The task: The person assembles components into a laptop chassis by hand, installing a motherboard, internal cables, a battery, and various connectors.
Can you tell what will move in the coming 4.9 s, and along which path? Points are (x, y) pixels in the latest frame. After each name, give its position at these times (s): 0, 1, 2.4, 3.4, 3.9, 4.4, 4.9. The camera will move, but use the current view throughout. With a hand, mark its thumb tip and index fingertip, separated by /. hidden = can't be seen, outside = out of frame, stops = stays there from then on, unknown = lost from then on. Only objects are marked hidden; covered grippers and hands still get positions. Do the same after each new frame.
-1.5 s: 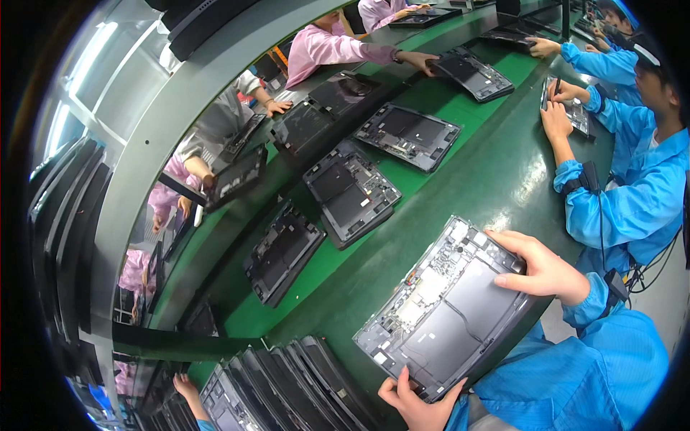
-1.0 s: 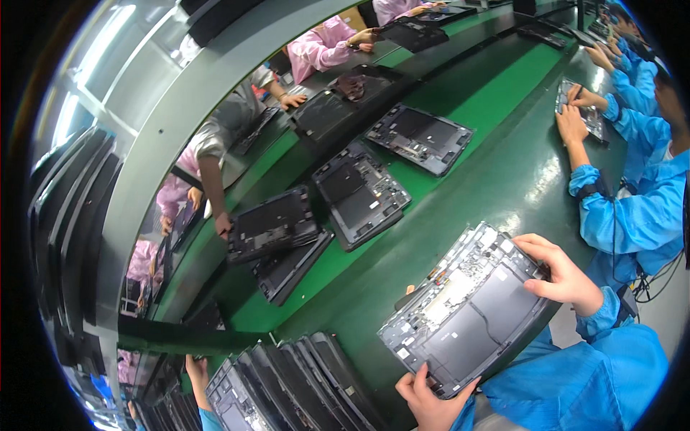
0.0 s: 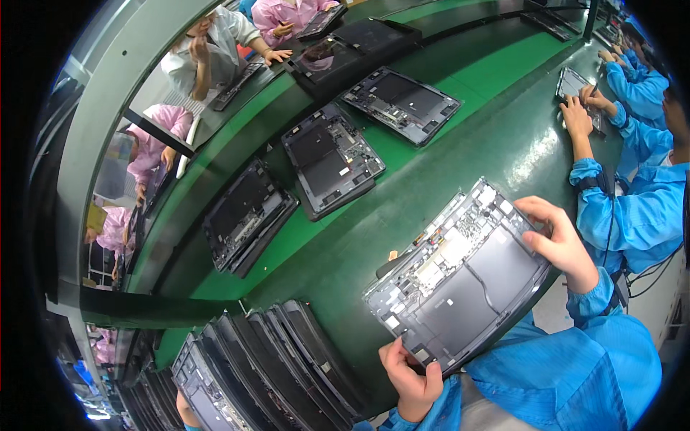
open gray laptop chassis with motherboard and battery: (461, 276) (485, 251) (489, 246) (479, 251) stops
open gray laptop chassis with motherboard and battery: (332, 158) (332, 158) (340, 142) (425, 177) (316, 340) (279, 404) (285, 427)
thin black pry tool: hidden (473, 297) hidden hidden hidden (145, 285) (220, 249)
left hand: (433, 363)/(395, 337) (443, 288)/(431, 296) (459, 255)/(453, 263) (523, 256)/(419, 267) outside outside outside
right hand: (526, 239)/(514, 211) (473, 298)/(448, 280) (366, 146)/(368, 146) (526, 162)/(511, 151) (327, 69)/(288, 86) (164, 318)/(185, 308) (208, 294)/(203, 284)

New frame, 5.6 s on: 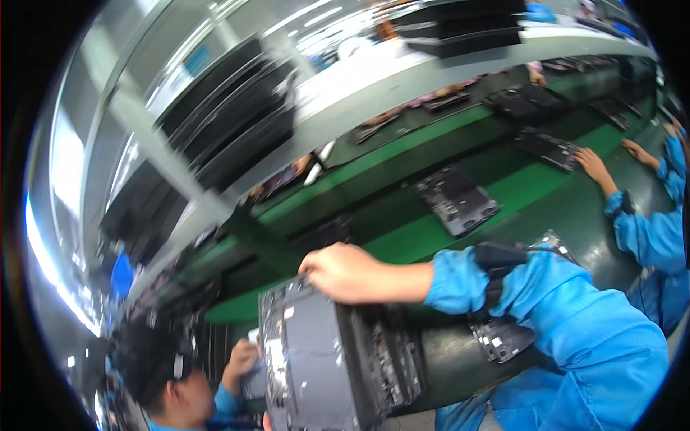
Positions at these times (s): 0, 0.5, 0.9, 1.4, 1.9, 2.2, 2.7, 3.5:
open gray laptop chassis with motherboard and battery: (507, 323) (507, 323) (530, 297) (535, 288) (523, 282) (523, 282) (523, 282) (538, 280)
open gray laptop chassis with motherboard and battery: (305, 361) (298, 325) stops
open dark laptop chassis with motherboard and battery: (457, 200) (457, 200) (457, 200) (449, 201) (448, 197) (442, 204) (400, 209) (424, 205)
left hand: (270, 400)/(265, 373) (451, 361)/(444, 349) (486, 319)/(478, 313) (499, 310)/(490, 315) (485, 298)/(476, 298) (446, 243)/(426, 250) (398, 271)/(388, 270) (496, 316)/(489, 317)
right hand: (311, 275)/(310, 274) (472, 247)/(449, 238) (540, 296)/(527, 285) (489, 210)/(489, 209) (531, 267)/(518, 260) (472, 206)/(472, 209) (401, 258)/(388, 254) (527, 314)/(511, 304)

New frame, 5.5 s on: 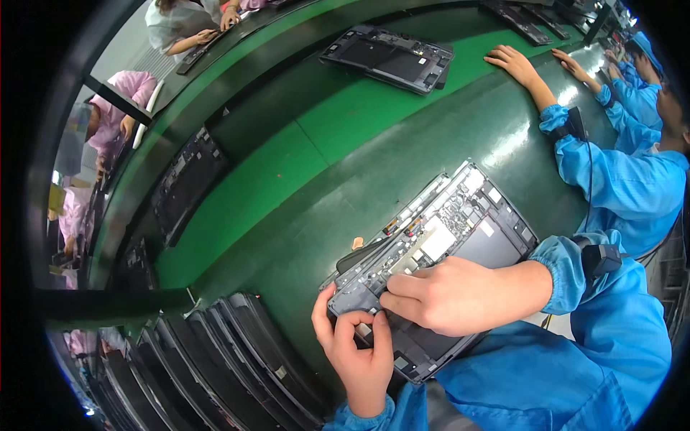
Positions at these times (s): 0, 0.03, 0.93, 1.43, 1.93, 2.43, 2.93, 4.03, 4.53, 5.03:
thin black pry tool: hidden hidden hidden hidden hidden hidden hidden (398, 276) (401, 290) (392, 291)
left hand: (379, 316)/(371, 321) (379, 315)/(371, 321) (373, 314)/(348, 325) (372, 323)/(349, 327) (373, 319)/(348, 323) (373, 318)/(351, 310) (360, 344)/(345, 336) (398, 325)/(392, 337) (398, 331)/(386, 311) (396, 334)/(387, 322)
right hand: (418, 315)/(395, 297) (419, 315)/(390, 297) (431, 314)/(392, 305) (424, 325)/(392, 313) (421, 328)/(391, 314) (434, 313)/(393, 307) (451, 289)/(404, 286) (390, 303)/(389, 295) (395, 308)/(395, 300) (386, 287)/(381, 287)

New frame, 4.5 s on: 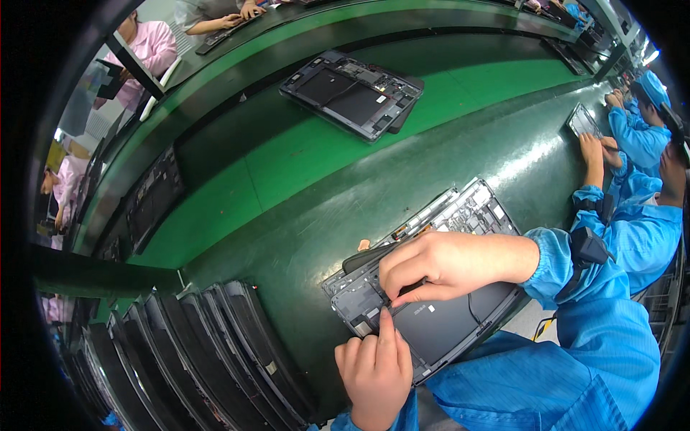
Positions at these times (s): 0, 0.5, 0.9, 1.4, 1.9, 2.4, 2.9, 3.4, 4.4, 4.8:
thin black pry tool: (408, 289) (398, 289) (390, 289) (372, 288) (363, 280) (358, 260) (357, 272) (356, 269) (355, 263) (356, 263)
left hand: (395, 334)/(387, 311) (394, 335)/(387, 322) (381, 318)/(380, 334) (384, 315)/(382, 331) (396, 328)/(391, 319) (386, 323)/(383, 324) (375, 318)/(362, 321) (376, 315)/(339, 289) (375, 313)/(359, 306) (376, 309)/(352, 296)
right hand: (400, 306)/(401, 298) (399, 280)/(394, 281) (401, 295)/(397, 284) (397, 289)/(392, 282) (390, 290)/(366, 269) (393, 299)/(366, 263) (394, 301)/(358, 270) (396, 303)/(358, 273) (393, 300)/(364, 269) (392, 293)/(368, 265)

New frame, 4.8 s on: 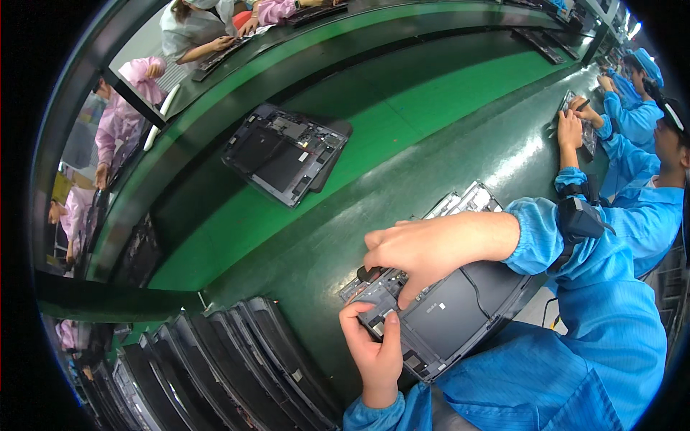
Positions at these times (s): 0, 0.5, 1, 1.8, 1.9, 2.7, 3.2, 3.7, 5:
open gray laptop chassis with motherboard and battery: (444, 283) (445, 278) (446, 277) (450, 270) (446, 267) (450, 267) (446, 265) (451, 266) (444, 270)
thin black pry tool: (370, 274) (450, 292) (458, 296) hidden hidden (408, 340) (409, 349) (439, 326) (429, 320)
left hand: (392, 315)/(369, 305) (394, 315)/(371, 303) (394, 315)/(369, 302) (390, 306)/(363, 274) (387, 306)/(360, 271) (394, 296)/(376, 260) (386, 302)/(363, 264) (388, 304)/(365, 265) (385, 305)/(369, 264)
right hand: (406, 297)/(380, 275) (432, 309)/(422, 301) (429, 313)/(420, 306) (401, 366)/(411, 344) (395, 364)/(410, 343) (407, 339)/(417, 330) (413, 347)/(417, 330) (421, 331)/(418, 319) (409, 325)/(400, 318)

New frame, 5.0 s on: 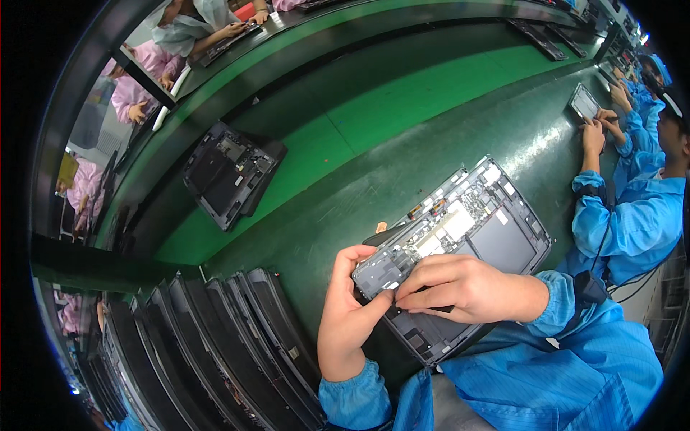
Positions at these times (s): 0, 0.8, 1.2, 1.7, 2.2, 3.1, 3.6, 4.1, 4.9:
right hand: (415, 315)/(406, 306) (451, 345)/(432, 334) (430, 316)/(408, 309) (433, 313)/(406, 307) (430, 317)/(407, 308) (433, 314)/(409, 307) (434, 313)/(411, 304) (433, 313)/(412, 304) (448, 335)/(427, 322)

